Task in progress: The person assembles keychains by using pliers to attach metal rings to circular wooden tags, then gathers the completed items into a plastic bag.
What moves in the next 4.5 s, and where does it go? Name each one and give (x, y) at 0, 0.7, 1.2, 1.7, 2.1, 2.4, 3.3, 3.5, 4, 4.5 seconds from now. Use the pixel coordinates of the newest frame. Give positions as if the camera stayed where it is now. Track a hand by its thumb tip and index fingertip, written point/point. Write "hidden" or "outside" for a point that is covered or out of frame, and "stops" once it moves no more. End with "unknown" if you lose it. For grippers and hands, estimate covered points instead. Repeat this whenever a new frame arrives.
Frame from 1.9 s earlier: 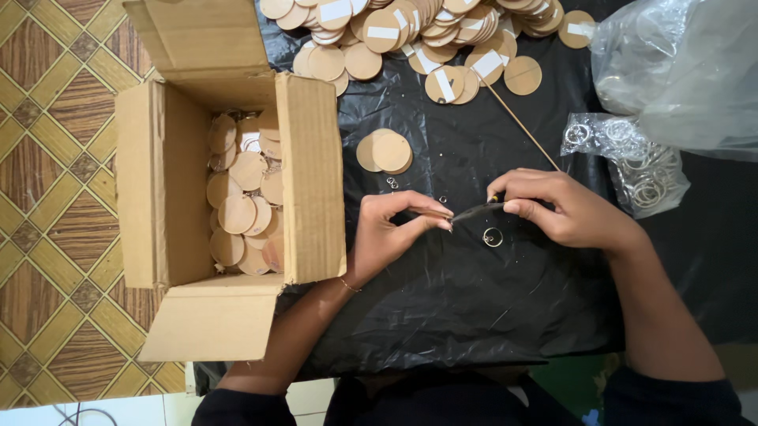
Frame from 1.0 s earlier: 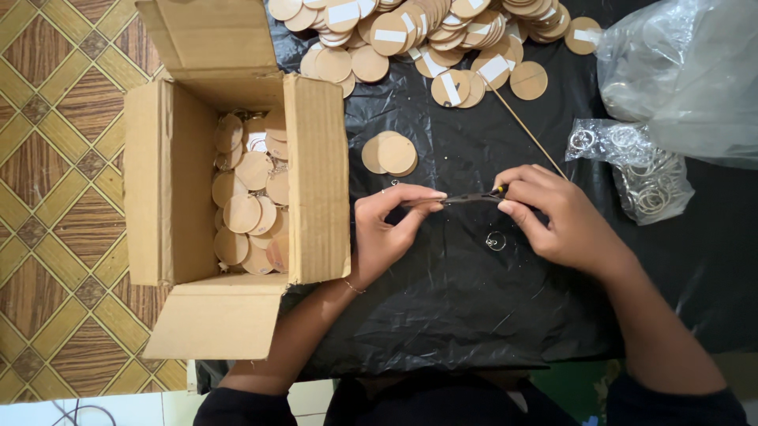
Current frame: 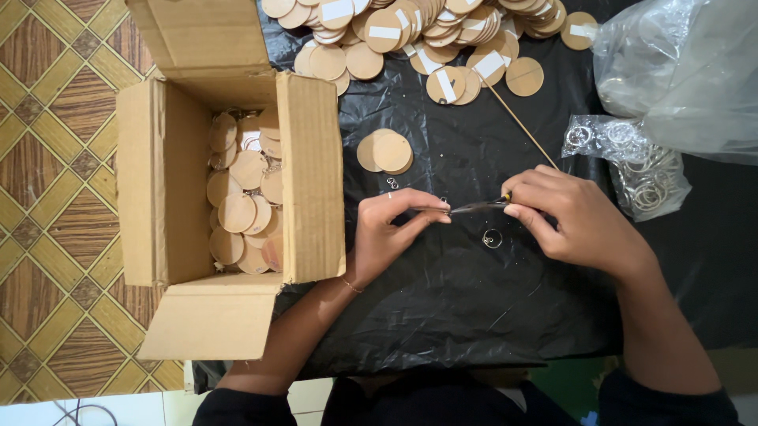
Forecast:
needle-nose pliers: (499, 204) (491, 198) (489, 193) (489, 191) (489, 192) (490, 198) (493, 206) stops
open cardboard box: (227, 183) (227, 183) (227, 183) (227, 183) (227, 183) (227, 183) (221, 188) (221, 185) (196, 174) (188, 172)
round wooden tag with metal ring: (428, 209) (421, 203) (419, 200) (417, 197) (416, 198) (417, 199) (401, 200) (387, 191) (343, 169) (333, 164)
left hand: (446, 212)/(444, 209) (434, 202)/(438, 198) (438, 200)/(435, 189) (435, 197)/(433, 188) (436, 199)/(434, 188) (436, 201)/(433, 188) (419, 206)/(416, 189) (407, 195)/(409, 180) (358, 168)/(354, 158) (347, 167)/(344, 153)
right hand: (509, 209)/(512, 216) (505, 204)/(514, 211) (497, 200)/(512, 214) (495, 200)/(510, 211) (496, 199)/(509, 211) (493, 205)/(509, 217) (482, 216)/(518, 235) (481, 216)/(518, 237) (482, 216)/(517, 233) (485, 210)/(520, 229)

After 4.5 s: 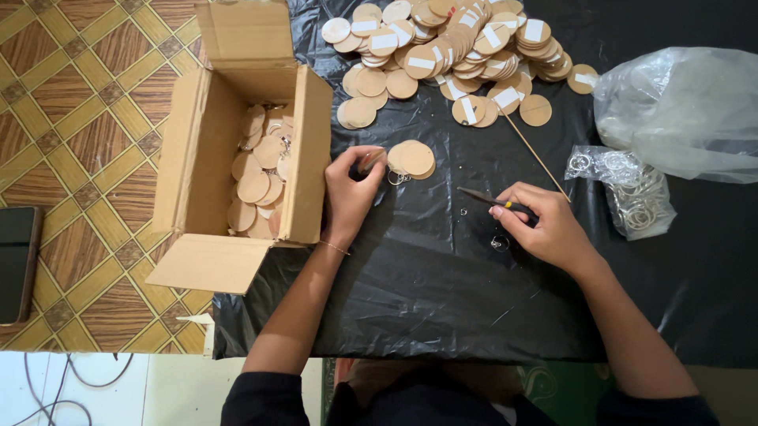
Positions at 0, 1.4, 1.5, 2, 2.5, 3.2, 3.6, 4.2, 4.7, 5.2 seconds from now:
needle-nose pliers: (502, 204) (497, 207) (496, 206) (499, 190) (502, 183) (507, 180) (506, 181) (510, 191) (513, 202) (513, 209)
open cardboard box: (244, 155) (226, 154) (232, 156) stops
round wooden tag with metal ring: (371, 160) (358, 157) (371, 165) (432, 171) (448, 178) (445, 176) (446, 177) (453, 183) (458, 194) (459, 205)
left hand: (382, 164)/(382, 151) (371, 160)/(367, 148) (388, 165)/(383, 159) (448, 173)/(437, 162) (463, 182)/(457, 167) (461, 178)/(454, 162) (462, 182)/(456, 167) (468, 192)/(467, 173) (470, 205)/(474, 193) (469, 213)/(476, 201)
right hand: (498, 209)/(528, 226) (496, 213)/(524, 228) (496, 209)/(519, 227) (513, 191)/(515, 213) (509, 186)/(510, 202) (513, 190)/(521, 197) (511, 190)/(519, 199) (521, 189)/(529, 206) (525, 203)/(523, 217) (524, 209)/(531, 225)

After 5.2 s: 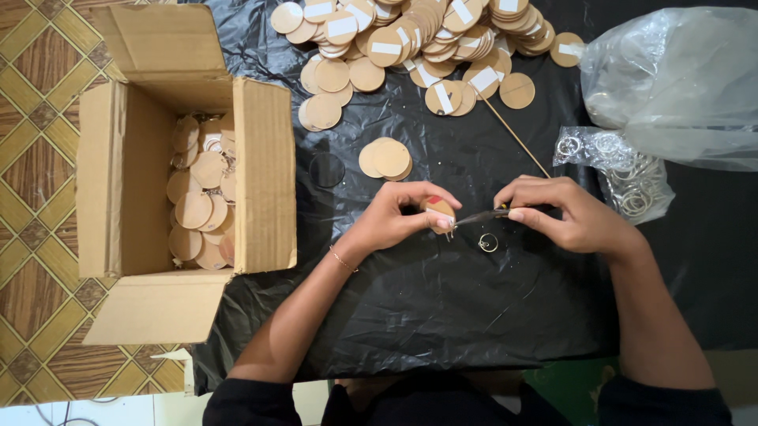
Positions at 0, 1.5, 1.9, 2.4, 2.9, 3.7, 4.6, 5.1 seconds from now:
needle-nose pliers: (499, 213) (499, 202) (502, 199) (498, 197) (497, 200) (495, 214) (495, 222) (498, 207)
round wooden tag with metal ring: (439, 214) (435, 200) (425, 193) (429, 194) (433, 205) (436, 220) (438, 231) (437, 215)
left hand: (450, 222)/(457, 207) (435, 210)/(439, 218) (443, 197)/(440, 189) (436, 192)/(431, 188) (450, 211)/(439, 205) (458, 234)/(442, 222) (460, 242)/(449, 238) (453, 220)/(441, 213)
right hand: (511, 213)/(520, 228) (514, 205)/(523, 219) (517, 200)/(522, 215) (511, 198)/(514, 209) (507, 201)/(509, 211) (507, 213)/(515, 226) (506, 222)/(504, 234) (509, 205)/(497, 215)

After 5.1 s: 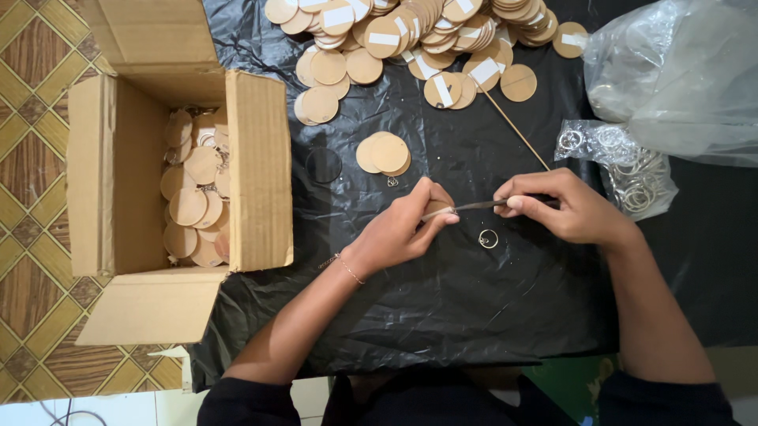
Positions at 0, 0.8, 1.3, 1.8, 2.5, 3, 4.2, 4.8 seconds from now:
needle-nose pliers: (500, 202) (495, 183) (484, 203) (487, 190) (501, 207) (488, 217) (482, 183) (482, 183)
round wooden tag with metal ring: (437, 211) (435, 205) (450, 215) (452, 209) (458, 216) (460, 220) (439, 184) (442, 186)
left hand: (453, 216)/(441, 209) (447, 207)/(440, 203) (461, 224)/(450, 214) (459, 215)/(451, 211) (458, 206)/(469, 207) (462, 217)/(458, 209) (436, 185)/(434, 182) (439, 187)/(435, 183)
right hand: (510, 200)/(499, 211) (506, 185)/(517, 204) (472, 220)/(512, 228) (468, 206)/(506, 223) (478, 202)/(513, 231) (470, 211)/(501, 236) (491, 201)/(502, 206) (493, 199)/(503, 206)

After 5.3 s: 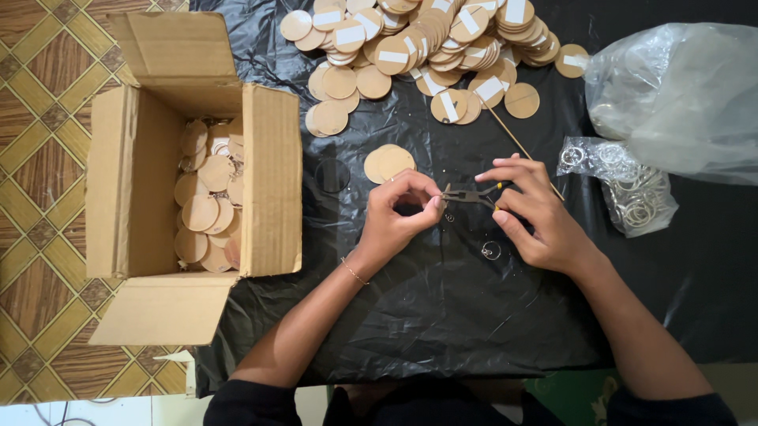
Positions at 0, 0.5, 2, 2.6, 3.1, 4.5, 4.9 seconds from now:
needle-nose pliers: (484, 198) (486, 199) (488, 199) (487, 198) (488, 199) (497, 214) (500, 208)
round wooden tag with metal ring: (445, 199) (445, 200) (449, 206) (448, 204) (450, 205) (464, 215) (458, 217)
left hand: (442, 199)/(439, 194) (442, 201)/(439, 195) (445, 201)/(442, 195) (443, 201)/(440, 195) (444, 201)/(442, 195) (459, 227)/(458, 171) (455, 216)/(470, 195)
right hand: (494, 212)/(503, 220) (493, 215)/(501, 218) (495, 211)/(505, 219) (497, 212)/(507, 219) (497, 210)/(504, 218) (465, 230)/(497, 248) (472, 215)/(505, 240)

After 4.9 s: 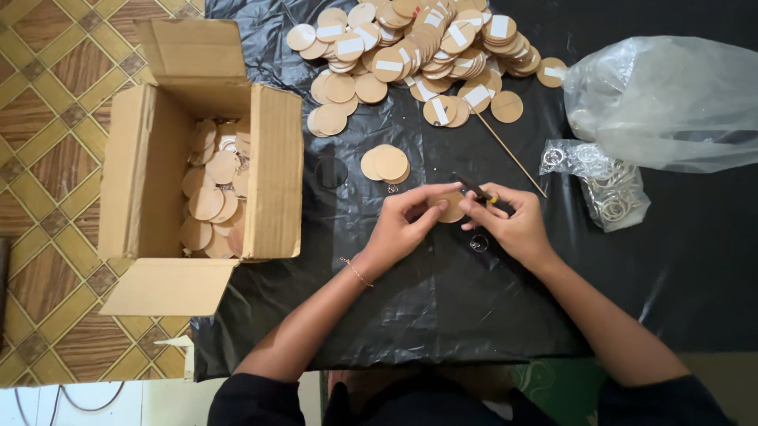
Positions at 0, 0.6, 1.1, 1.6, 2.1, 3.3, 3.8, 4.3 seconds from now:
needle-nose pliers: (487, 198) (491, 192) (484, 193) (494, 184) (498, 174) (468, 210) (476, 200) (478, 199)
round wooden tag with metal ring: (448, 205) (209, 142) (228, 200) hidden hidden hidden hidden hidden
left hand: (445, 202)/(458, 182) (194, 160)/(206, 105) (223, 219)/(228, 187) (230, 177)/(220, 170) (411, 195)/(410, 179) (445, 210)/(449, 203) (439, 203)/(440, 203) (409, 175)/(384, 135)
right hand: (461, 204)/(492, 226) (470, 197)/(470, 201) (465, 199)/(464, 203) (481, 185)/(471, 193) (485, 191)/(504, 200) (458, 214)/(487, 227) (469, 205)/(498, 220) (470, 203)/(499, 221)

